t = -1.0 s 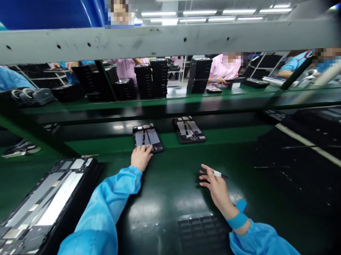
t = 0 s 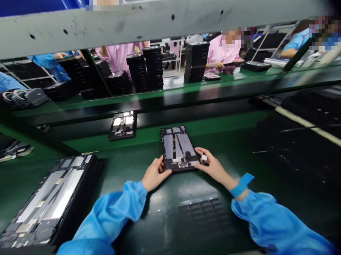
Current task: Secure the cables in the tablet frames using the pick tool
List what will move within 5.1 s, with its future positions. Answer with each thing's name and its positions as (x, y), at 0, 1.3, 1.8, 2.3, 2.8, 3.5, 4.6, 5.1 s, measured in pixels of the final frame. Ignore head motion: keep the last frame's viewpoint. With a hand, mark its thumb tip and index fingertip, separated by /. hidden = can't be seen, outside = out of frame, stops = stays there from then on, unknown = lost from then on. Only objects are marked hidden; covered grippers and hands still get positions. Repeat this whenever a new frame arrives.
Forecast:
black tweezer-like pick tool with white band: (204, 159) (188, 203) (182, 204) (183, 204) (200, 202) (205, 205) (201, 206) (196, 211)
open tablet frame: (178, 148) (177, 167) stops
left hand: (169, 168)/(166, 156) (172, 203)/(173, 203) (168, 208)/(171, 204) (161, 211)/(172, 204) (166, 210)/(173, 202) (165, 211)/(173, 203) (165, 211)/(173, 204) (162, 211)/(171, 205)
right hand: (195, 163)/(196, 150) (178, 198)/(172, 195) (183, 202)/(169, 194) (186, 203)/(170, 193) (192, 200)/(181, 189) (195, 201)/(191, 202) (191, 203)/(186, 204) (187, 209)/(180, 206)

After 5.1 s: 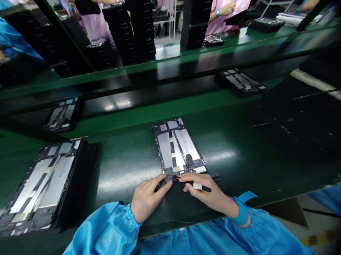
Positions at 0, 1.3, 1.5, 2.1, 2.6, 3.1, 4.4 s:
black tweezer-like pick tool with white band: (196, 186) (207, 177) (203, 175) (202, 185) (195, 180) (193, 181) (180, 156)
sheet of black tape strips: (192, 203) (195, 206) (196, 206) (193, 211) (196, 207) stops
left hand: (162, 187)/(170, 182) (174, 207)/(181, 198) (174, 213)/(180, 202) (178, 240)/(181, 223) (180, 223)/(184, 207) (179, 222)/(183, 208) (165, 188)/(169, 183)
right hand: (187, 185)/(179, 182) (191, 180)/(189, 179) (191, 177)/(189, 181) (189, 187)/(189, 191) (186, 186)/(188, 187) (182, 187)/(185, 189) (169, 166)/(175, 166)

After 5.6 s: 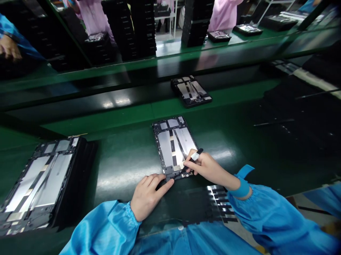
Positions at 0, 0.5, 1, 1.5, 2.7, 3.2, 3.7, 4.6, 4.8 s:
black tweezer-like pick tool with white band: (194, 157) (194, 156) (193, 157) (189, 146) (203, 149) (200, 179) (183, 177) stops
open tablet frame: (175, 147) (177, 146) (178, 145) (158, 153) (58, 112) stops
open tablet frame: (191, 91) (191, 91) (191, 91) (191, 91) (176, 132) (178, 148) stops
left hand: (163, 187)/(172, 180) (164, 186)/(174, 179) (171, 185)/(178, 175) (177, 179)/(177, 167) (160, 157)/(158, 144) (170, 184)/(171, 179) (171, 181)/(173, 177) (162, 190)/(169, 181) (161, 190)/(170, 182)
right hand: (183, 163)/(186, 165) (182, 163)/(186, 165) (182, 163)/(186, 165) (185, 144)/(182, 147) (194, 155)/(192, 140) (191, 176)/(183, 170) (174, 177)/(169, 174) (177, 178)/(167, 174) (178, 177)/(168, 173)

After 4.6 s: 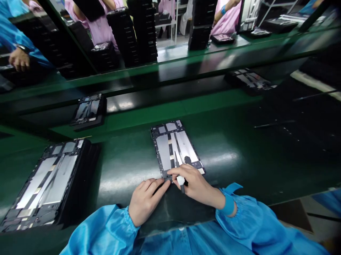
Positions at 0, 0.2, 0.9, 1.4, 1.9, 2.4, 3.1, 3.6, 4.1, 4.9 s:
black tweezer-like pick tool with white band: (181, 181) (182, 180) (196, 181) (203, 178) (194, 187) (198, 181) (194, 182) (182, 158) (179, 159) (179, 159)
left hand: (161, 191)/(169, 182) (161, 190)/(170, 183) (163, 189)/(171, 181) (163, 188)/(170, 181) (161, 189)/(169, 184) (175, 213)/(184, 207) (176, 213)/(185, 207) (162, 191)/(168, 186) stops
right hand: (177, 179)/(167, 175) (178, 179)/(167, 174) (185, 180)/(177, 175) (193, 177)/(188, 178) (184, 187)/(177, 187) (186, 185)/(186, 187) (185, 189)/(189, 191) (170, 168)/(177, 168) (168, 168)/(174, 168) (168, 168)/(174, 169)

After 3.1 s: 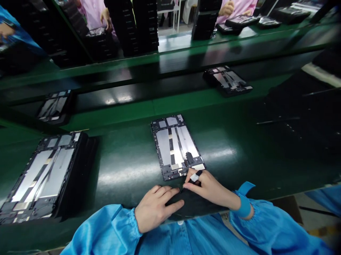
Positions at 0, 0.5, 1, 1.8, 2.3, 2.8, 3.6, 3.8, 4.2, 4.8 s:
black tweezer-like pick tool with white band: (194, 178) (183, 154) (180, 154) (180, 155) (192, 157) (192, 157) (205, 146) (211, 134) (225, 119) (206, 98)
open tablet frame: (176, 147) (175, 144) (173, 144) (174, 144) (173, 143) (174, 143) (175, 143) (175, 145) (128, 92) (110, 94)
open tablet frame: (228, 80) (228, 80) (228, 80) (228, 80) (228, 80) (228, 80) (228, 80) (228, 80) (228, 80) (182, 85)
left hand: (175, 207)/(184, 201) (162, 186)/(168, 181) (162, 185)/(167, 180) (161, 185)/(169, 179) (161, 184)/(170, 178) (161, 184)/(171, 177) (164, 184)/(172, 176) (182, 180)/(183, 170) (136, 114)/(139, 107) (169, 110)/(170, 99)
right hand: (184, 184)/(188, 186) (170, 164)/(177, 163) (169, 163)/(174, 163) (168, 163)/(174, 164) (181, 161)/(186, 166) (180, 162)/(185, 165) (192, 145)/(196, 149) (202, 130)/(199, 132) (219, 113)/(215, 110) (205, 97)/(201, 95)

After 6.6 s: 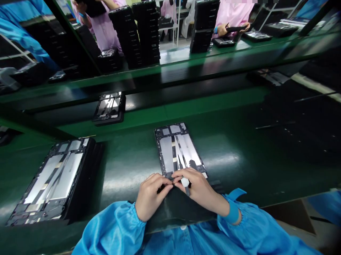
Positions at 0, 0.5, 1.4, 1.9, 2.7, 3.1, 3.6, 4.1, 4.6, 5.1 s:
black tweezer-like pick tool with white band: (185, 183) (183, 185) (199, 187) (203, 188) (196, 192) (201, 185) (198, 185) (197, 166) (182, 161) (182, 162)
left hand: (171, 184)/(172, 185) (165, 191)/(171, 184) (166, 191)/(173, 184) (166, 190)/(173, 184) (165, 190)/(171, 186) (180, 213)/(189, 207) (180, 212)/(189, 207) (173, 202)/(180, 197) (167, 192)/(170, 188) (167, 192)/(170, 188)
right hand: (176, 181)/(171, 179) (179, 182)/(170, 178) (188, 186)/(179, 179) (191, 184)/(184, 184) (186, 191)/(180, 190) (191, 190)/(191, 192) (188, 192)/(191, 193) (186, 174)/(190, 177) (172, 170)/(177, 171) (173, 169)/(176, 171)

